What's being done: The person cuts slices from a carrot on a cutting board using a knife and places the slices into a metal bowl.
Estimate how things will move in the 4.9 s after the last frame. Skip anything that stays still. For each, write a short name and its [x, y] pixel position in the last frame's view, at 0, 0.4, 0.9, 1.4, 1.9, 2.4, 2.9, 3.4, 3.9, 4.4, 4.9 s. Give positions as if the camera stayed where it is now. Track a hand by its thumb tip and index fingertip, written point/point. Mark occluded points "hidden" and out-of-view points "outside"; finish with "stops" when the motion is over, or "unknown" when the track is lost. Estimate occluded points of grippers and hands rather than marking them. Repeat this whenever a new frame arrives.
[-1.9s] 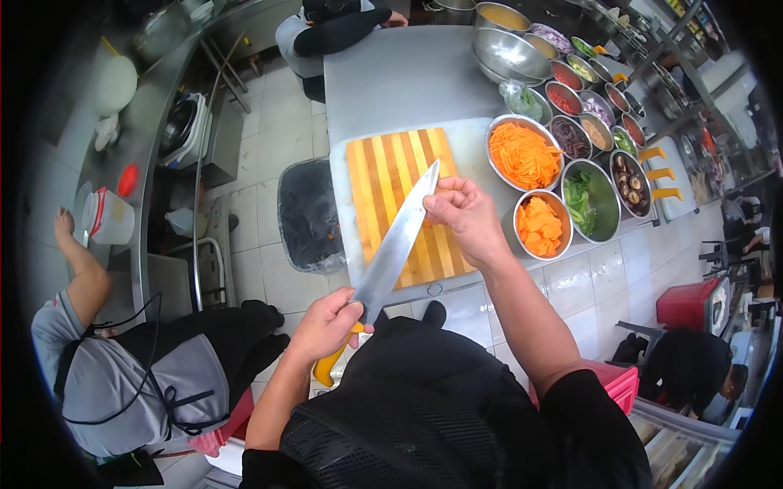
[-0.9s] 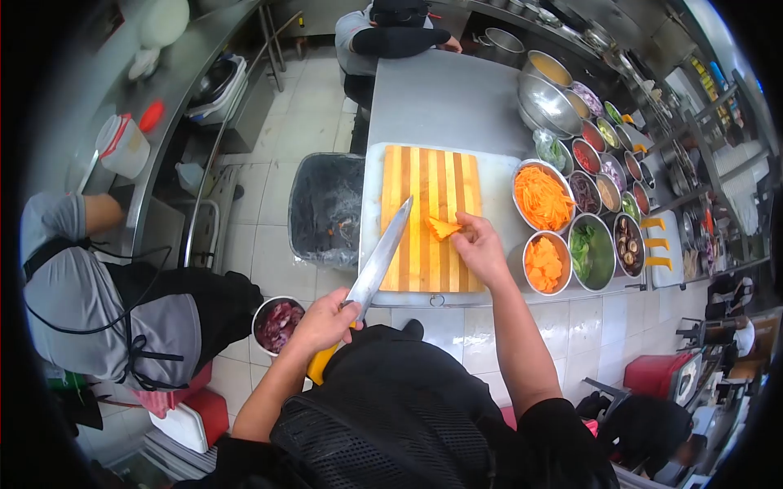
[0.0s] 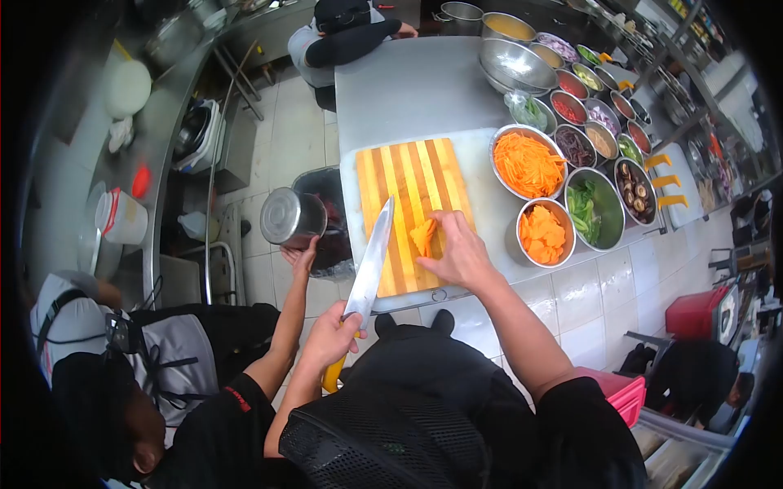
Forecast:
left hand: [359, 314]/[361, 310] [360, 317]/[363, 312] [361, 320]/[363, 318] [360, 320]/[362, 318] [361, 321]/[362, 318] [360, 322]/[362, 317] [361, 324]/[363, 321] [360, 327]/[362, 324] stops
right hand: [425, 257]/[434, 217] [448, 251]/[425, 215] [429, 242]/[436, 215] [424, 250]/[424, 228] [424, 251]/[423, 228] [424, 252]/[423, 228] [427, 248]/[429, 226] [430, 248]/[431, 222] [427, 252]/[430, 225] [428, 252]/[428, 217] [426, 233]/[430, 218]

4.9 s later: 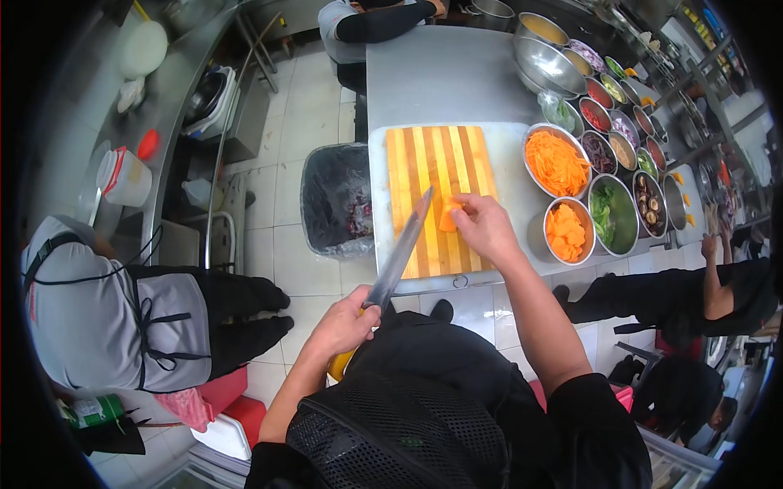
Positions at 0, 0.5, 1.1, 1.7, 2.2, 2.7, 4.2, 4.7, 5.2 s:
chef's knife with yellow handle: [387, 280] [404, 260] [402, 266] [406, 253] [413, 254] [408, 263] [406, 268] [412, 252] [412, 252]
left hand: [375, 308]/[378, 298] [387, 294]/[387, 272] [378, 304]/[376, 291] [387, 282]/[382, 280] [396, 281]/[392, 278] [387, 294]/[379, 290] [385, 302]/[377, 298] [398, 273]/[389, 270] [399, 272]/[390, 273]
right hand: [456, 213]/[460, 200] [452, 223]/[452, 213] [451, 223]/[451, 214] [451, 223]/[452, 214] [450, 223]/[451, 214] [450, 224]/[453, 217] [453, 224]/[456, 217] [456, 227]/[456, 214] [464, 223]/[467, 211]

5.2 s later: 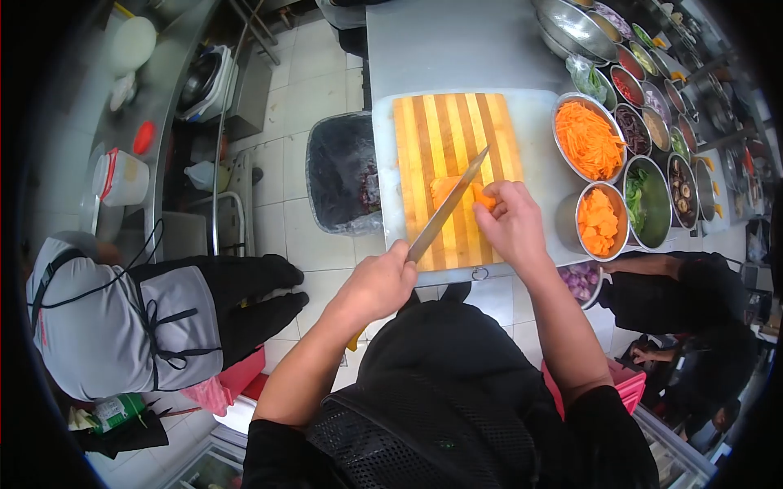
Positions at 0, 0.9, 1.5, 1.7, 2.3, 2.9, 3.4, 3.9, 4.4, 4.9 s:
chef's knife with yellow handle: [423, 241] [424, 253] [436, 239] [427, 238] [429, 252] [435, 247] [432, 255] [444, 239] [437, 247] [398, 258]
orange carrot piece: [480, 197] [459, 207] [459, 208] [461, 210] [458, 209] [457, 206] [456, 202] [455, 200] [456, 200] [448, 199]
left hand: [408, 265]/[398, 264] [403, 296]/[393, 293] [418, 278]/[410, 275] [413, 269]/[403, 268] [409, 294]/[400, 294] [411, 288]/[400, 288] [413, 297]/[403, 293] [428, 267]/[418, 266] [422, 273]/[413, 269] [389, 276]/[388, 289]
right hand: [483, 207]/[487, 193] [475, 211]/[474, 202] [476, 211]/[475, 200] [474, 212]/[475, 203] [475, 211]/[476, 203] [474, 210]/[478, 203] [473, 211]/[477, 203] [476, 211]/[479, 203] [474, 214]/[480, 204] [466, 215]/[442, 179]

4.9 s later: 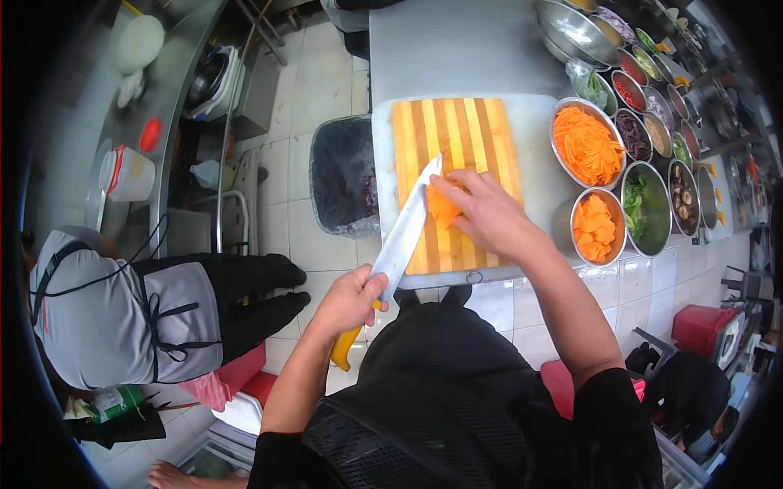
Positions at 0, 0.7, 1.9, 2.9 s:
chef's knife with yellow handle: [391, 259] [481, 262] [481, 167] [490, 174]
orange carrot piece: [443, 203] [535, 210] [597, 228] [605, 235]
left hand: [383, 277]/[383, 290] [443, 283]/[428, 293] [458, 207]/[443, 171] [559, 229]/[569, 194]
right hand: [461, 218]/[437, 183] [534, 232]/[548, 186] [591, 247]/[602, 224] [604, 246]/[615, 234]

